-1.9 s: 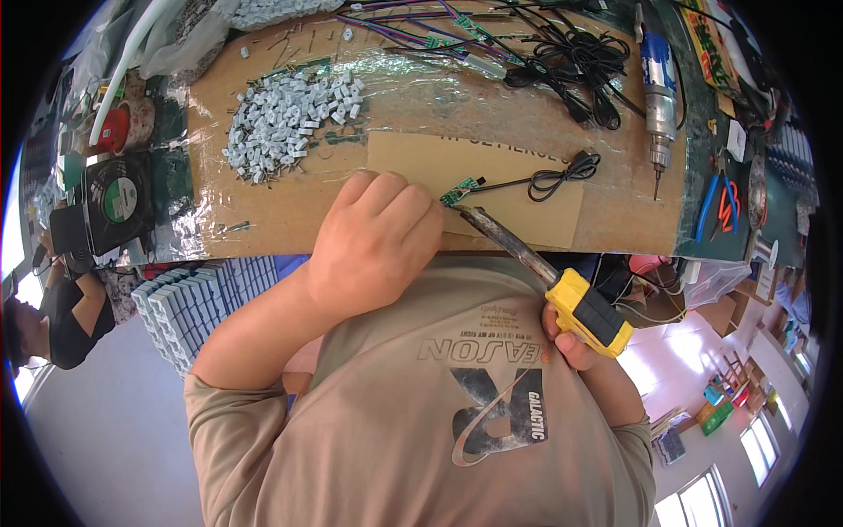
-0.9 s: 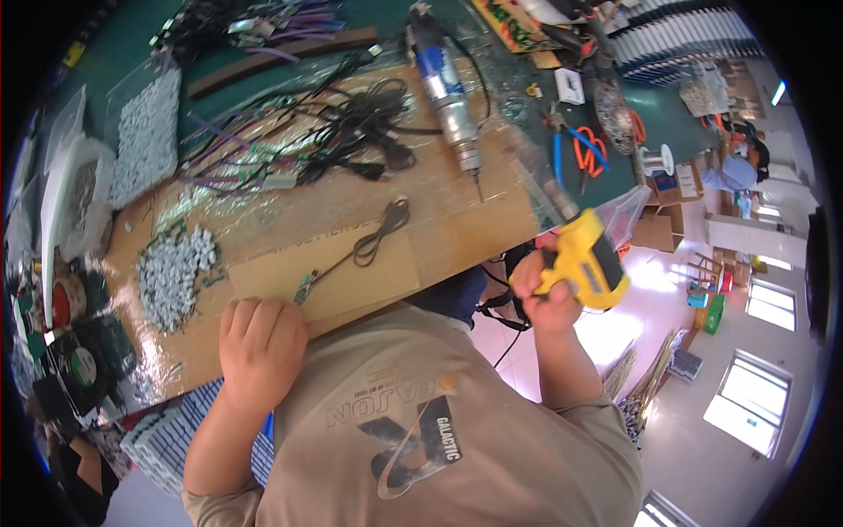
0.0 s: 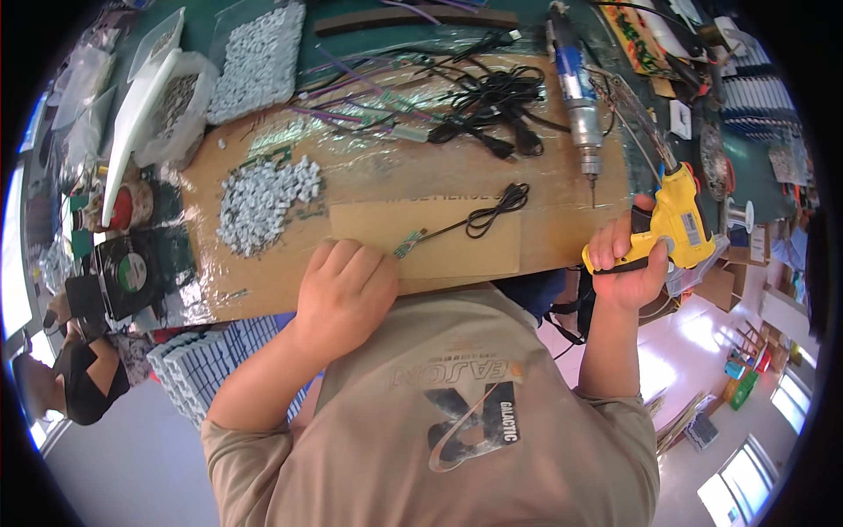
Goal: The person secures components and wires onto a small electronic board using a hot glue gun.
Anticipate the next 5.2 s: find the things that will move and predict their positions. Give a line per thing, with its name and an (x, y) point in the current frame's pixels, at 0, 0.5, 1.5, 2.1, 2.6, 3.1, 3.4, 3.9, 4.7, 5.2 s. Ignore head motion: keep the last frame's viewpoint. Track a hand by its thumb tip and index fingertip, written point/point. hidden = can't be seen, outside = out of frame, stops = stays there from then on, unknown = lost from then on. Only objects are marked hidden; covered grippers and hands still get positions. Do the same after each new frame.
yellow soldering gun: (676, 204) (620, 190) (621, 197) (613, 199) (612, 194) (615, 194) (618, 191) (646, 200) (498, 185) (520, 190)
green circuit board with black USB cable and purple wires: (408, 244) (407, 243) (381, 96) hidden hidden hidden hidden hidden hidden hidden
green circuit board with black USB cable and purple wires: hidden hidden hidden hidden outside hidden outside (434, 154) (417, 223) (414, 225)
left hand: (383, 274)/(390, 265) (381, 274)/(388, 263) (366, 58)/(365, 46) outside outside unknown
right hand: (671, 249)/(637, 193) (619, 246)/(573, 188) (616, 251)/(578, 195) (605, 253)/(570, 195) (600, 251)/(566, 192) (609, 242)/(575, 187) (610, 238)/(576, 186) (633, 244)/(600, 189) (499, 269)/(450, 186) (526, 278)/(470, 189)

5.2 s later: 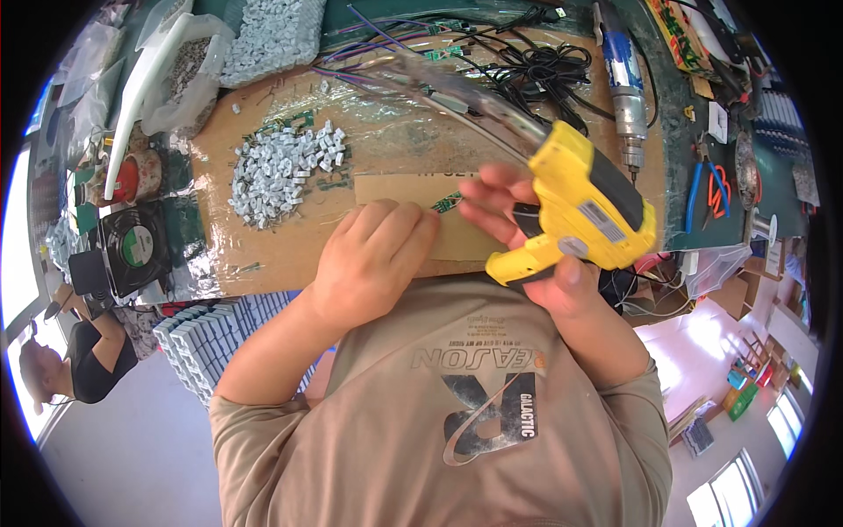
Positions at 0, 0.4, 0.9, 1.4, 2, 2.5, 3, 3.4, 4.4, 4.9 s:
yellow soldering gun: (572, 177) (574, 292) (565, 293) (564, 291) (563, 290) (654, 279) (761, 249) (756, 250) (667, 186) (664, 186)
left hand: (414, 250)/(432, 216) (413, 254)/(431, 215) (415, 253)/(430, 214) (416, 254)/(429, 215) (417, 254)/(430, 216) (408, 254)/(431, 221) (402, 246)/(421, 215) (416, 254)/(436, 212) (413, 256)/(432, 215) (405, 231)/(417, 207)
right hand: (574, 274)/(514, 169) (556, 342)/(551, 314) (544, 335)/(550, 331) (543, 332)/(549, 327) (544, 331)/(547, 324) (626, 326)/(624, 256) (746, 256)/(748, 247) (737, 276)/(730, 222) (662, 244)/(618, 176) (660, 245)/(616, 179)

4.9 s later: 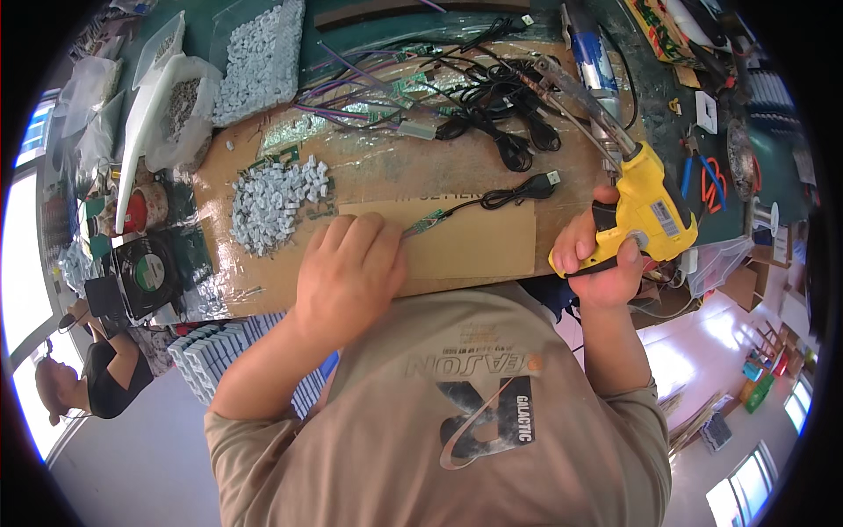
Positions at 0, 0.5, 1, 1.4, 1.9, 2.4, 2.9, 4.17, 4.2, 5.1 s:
yellow soldering gun: (641, 188) (640, 193) (645, 199) (578, 176) (585, 168) (581, 163) (581, 163) (620, 220) (610, 220) (517, 216)
green circuit board with black USB cable and purple wires: (427, 223) (427, 208) (427, 104) hidden hidden hidden hidden hidden hidden hidden
green circuit board with black USB cable and purple wires: hidden hidden hidden hidden outside hidden hidden (411, 236) (412, 235) (422, 236)
left hand: (389, 254)/(398, 231) (411, 229)/(414, 209) (417, 112)/(413, 97) outside outside unknown
right hand: (640, 250)/(592, 186) (636, 251)/(591, 189) (637, 255)/(598, 192) (563, 225)/(544, 183) (566, 221)/(552, 176) (561, 216)/(547, 176) (559, 217)/(546, 181) (604, 287)/(567, 200) (590, 295)/(552, 205) (496, 301)/(463, 218)

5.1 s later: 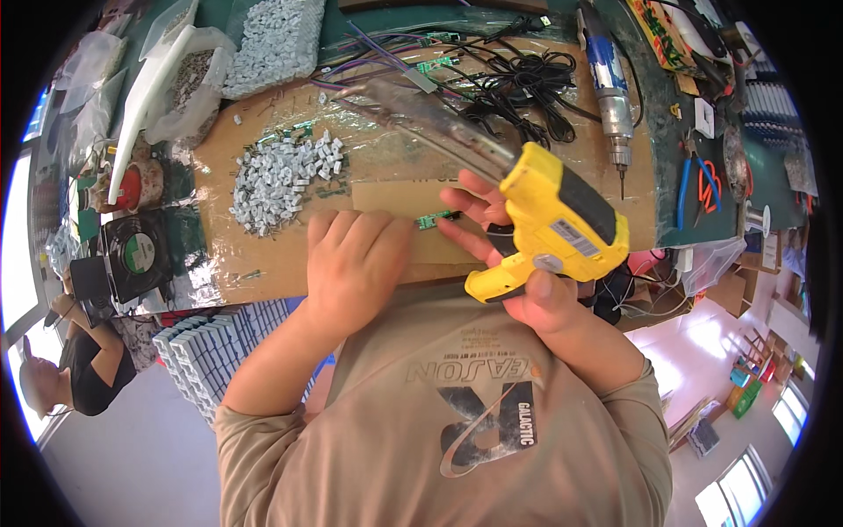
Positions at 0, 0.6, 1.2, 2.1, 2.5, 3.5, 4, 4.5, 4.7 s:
yellow soldering gun: (543, 195) (525, 196) (558, 305) (554, 292) (563, 297) (745, 236) (668, 193) (650, 179) (649, 180)
left hand: (395, 245)/(407, 223) (398, 272)/(413, 231) (398, 266)/(413, 229) (398, 270)/(413, 230) (402, 269)/(420, 231) (391, 261)/(409, 231) (393, 263)/(413, 232) (397, 266)/(414, 229) (393, 247)/(406, 221)
right hand: (522, 279)/(487, 196) (526, 288)/(478, 202) (542, 344)/(547, 336) (537, 337)/(537, 321) (548, 341)/(543, 323) (730, 243)/(726, 222) (666, 243)/(624, 182) (650, 232)/(603, 175) (650, 234)/(604, 176)

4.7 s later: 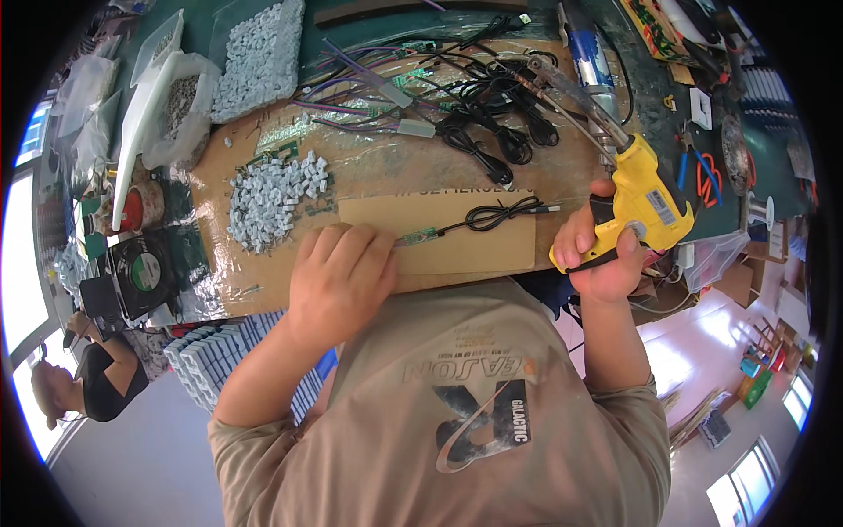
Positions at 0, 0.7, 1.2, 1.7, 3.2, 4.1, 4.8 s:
yellow soldering gun: (637, 180) (643, 191) (637, 183) (636, 182) (597, 164) (634, 179) (644, 182)
green circuit board with black USB cable and purple wires: (419, 237) (458, 93) (377, 109) hidden hidden hidden hidden
green circuit board with black USB cable and purple wires: hidden hidden hidden hidden outside hidden (423, 106)
left hand: (382, 259)/(391, 235) (388, 99)/(430, 58) (334, 91)/(342, 72) outside outside outside (437, 162)/(439, 168)
right hand: (639, 238)/(590, 178) (638, 242)/(594, 183) (636, 238)/(590, 178) (634, 234)/(589, 180) (585, 208)/(557, 173) (631, 228)/(588, 179) (641, 234)/(595, 175)

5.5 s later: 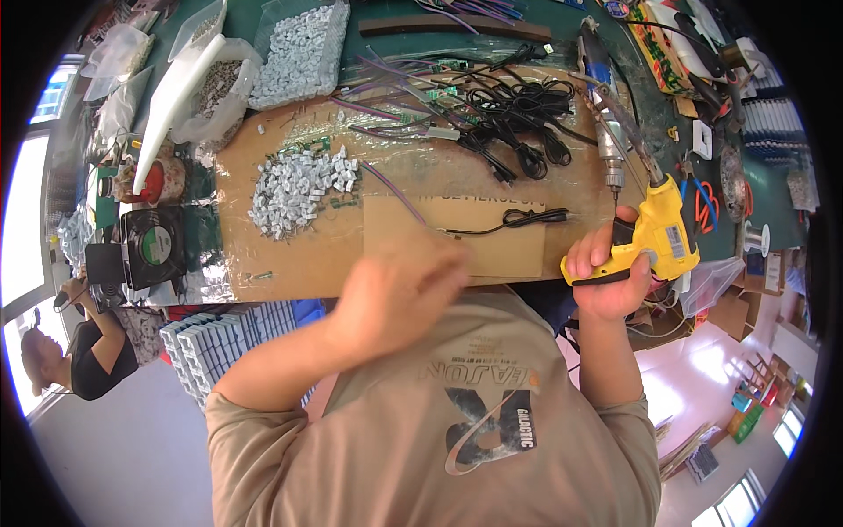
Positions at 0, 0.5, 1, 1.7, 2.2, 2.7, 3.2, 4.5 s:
yellow soldering gun: (661, 216) (559, 217) (538, 214) (568, 329) (560, 331) (556, 333) (578, 334) (638, 263)
green circuit board with black USB cable and purple wires: (443, 233) (447, 243) (447, 251) stops
left hand: (454, 274)/(465, 259) (412, 272)/(423, 243) (408, 287)/(428, 257) (410, 293)/(429, 256) (409, 293)/(430, 256) (408, 293)/(429, 256) (412, 292)/(434, 258) (409, 297)/(427, 260)
right hand: (654, 262)/(617, 204) (566, 286)/(509, 202) (541, 286)/(488, 211) (551, 364)/(553, 355) (543, 368)/(552, 364) (540, 368)/(542, 353) (550, 371)/(558, 366) (607, 316)/(594, 238)

